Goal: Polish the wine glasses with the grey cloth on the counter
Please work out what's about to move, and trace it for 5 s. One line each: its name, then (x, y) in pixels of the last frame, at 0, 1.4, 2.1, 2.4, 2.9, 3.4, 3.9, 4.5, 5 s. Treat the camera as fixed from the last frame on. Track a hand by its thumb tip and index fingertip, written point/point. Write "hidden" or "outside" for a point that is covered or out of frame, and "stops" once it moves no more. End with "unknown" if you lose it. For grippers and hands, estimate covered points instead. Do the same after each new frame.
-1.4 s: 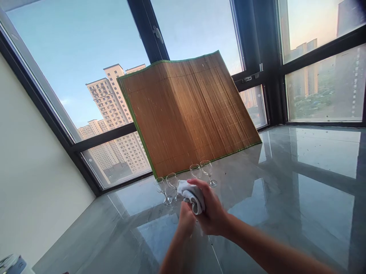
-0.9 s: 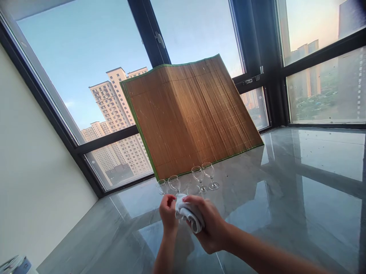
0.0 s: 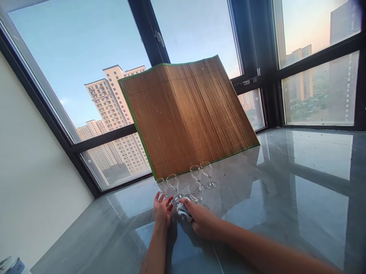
grey cloth: (184, 212) (200, 189) (193, 188) (190, 195) (190, 197) (192, 190) (192, 188) (190, 186) (194, 182)
clear wine glass: (194, 195) (210, 178) (214, 179) stops
clear wine glass: (162, 188) (168, 196) (179, 196) (179, 197) (178, 198) (180, 196) (180, 196) (181, 194) (174, 195)
left hand: (169, 197)/(160, 191) (173, 198)/(170, 193) (182, 202)/(181, 192) (186, 203)/(184, 196) (186, 202)/(184, 196) (190, 200)/(186, 198) (190, 198)/(186, 198) (185, 196)/(183, 196) (176, 197)/(178, 195)
right hand: (192, 223)/(180, 203) (204, 195)/(197, 187) (193, 191)/(191, 180) (192, 195)/(187, 185) (194, 200)/(185, 189) (194, 191)/(189, 182) (194, 188)/(194, 187) (195, 185)/(191, 182) (193, 182)/(195, 179)

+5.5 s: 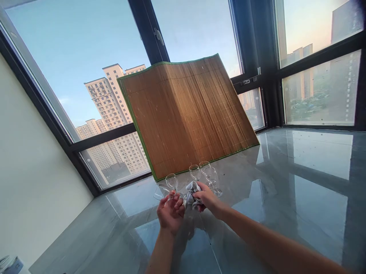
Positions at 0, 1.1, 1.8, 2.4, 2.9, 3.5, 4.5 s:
grey cloth: (193, 194) (183, 220) (182, 219) (193, 202) (188, 195) (188, 190) (186, 195)
clear wine glass: (169, 196) (188, 200) (190, 201) (203, 186) (203, 181) stops
clear wine glass: (173, 184) (173, 184) (175, 187) (171, 189) (171, 191) (177, 194) (171, 195)
left hand: (170, 196)/(173, 195) (168, 202)/(163, 193) (178, 198)/(172, 187) (174, 195)/(172, 190) (173, 196)/(169, 190) (180, 207)/(181, 194) (175, 203)/(174, 191)
right hand: (193, 195)/(192, 190) (192, 227)/(179, 216) (190, 227)/(183, 215) (200, 209)/(196, 203) (194, 202)/(187, 186) (196, 200)/(189, 178) (193, 198)/(192, 178)

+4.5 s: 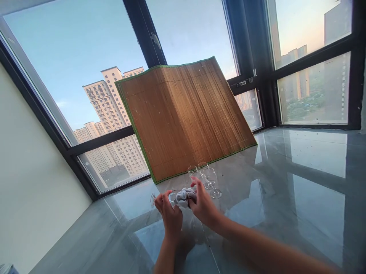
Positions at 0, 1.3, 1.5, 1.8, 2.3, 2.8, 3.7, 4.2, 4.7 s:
grey cloth: (185, 197) (181, 203) (180, 202) (181, 203) (181, 203) (184, 202) (185, 200) (181, 203) (181, 200)
clear wine glass: (169, 199) (169, 201) (169, 201) (172, 201) (171, 201) (175, 200) stops
left hand: (174, 206)/(173, 194) (175, 211)/(173, 196) (176, 212)/(175, 197) (179, 214)/(178, 197) (178, 212)/(177, 198) (181, 211)/(180, 197) (173, 201)/(173, 189) (174, 202)/(174, 205) (181, 200)/(179, 203)
right hand: (192, 200)/(190, 180) (185, 200)/(179, 185) (185, 203)/(180, 184) (186, 204)/(182, 181) (189, 210)/(184, 183) (186, 210)/(183, 186) (188, 202)/(185, 185) (183, 210)/(180, 185) (182, 205)/(179, 184)

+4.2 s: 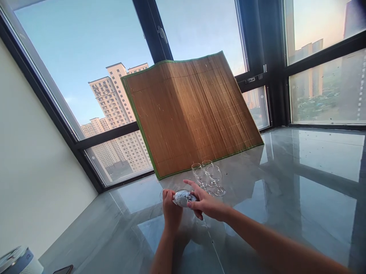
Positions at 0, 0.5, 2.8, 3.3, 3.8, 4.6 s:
grey cloth: (185, 199) (186, 196) (188, 186) (192, 215) (198, 221) (198, 221)
clear wine glass: (176, 197) (178, 196) (160, 197) (163, 194) (190, 197) (208, 180)
left hand: (177, 198)/(177, 200) (185, 196)/(182, 198) (174, 196)/(171, 198) (172, 190)/(171, 191) (193, 199)/(192, 201) (178, 194)/(174, 188)
right hand: (187, 205)/(184, 181) (187, 201)/(183, 180) (194, 186)/(191, 172) (194, 204)/(186, 190) (186, 205)/(186, 177) (200, 179)/(202, 169)

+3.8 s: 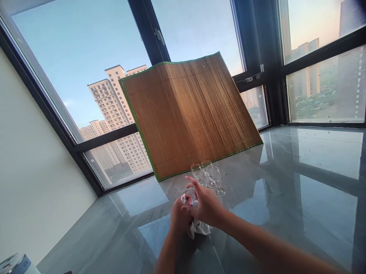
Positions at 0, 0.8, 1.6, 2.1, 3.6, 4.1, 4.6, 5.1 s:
grey cloth: (198, 228) (198, 228) (198, 228) (198, 228) (190, 224) (189, 223) (190, 231) (189, 241)
clear wine glass: (189, 199) (207, 181) (213, 184) (212, 191) stops
left hand: (192, 200)/(192, 203) (177, 196)/(174, 189) (181, 196)/(182, 193) (180, 195)/(181, 194) unknown
right hand: (186, 207)/(185, 178) (199, 180)/(201, 170) (198, 184)/(204, 175) (194, 185)/(194, 178) (201, 231)/(186, 214) (197, 232)/(186, 214) (200, 241)/(186, 221) (200, 252)/(186, 234)

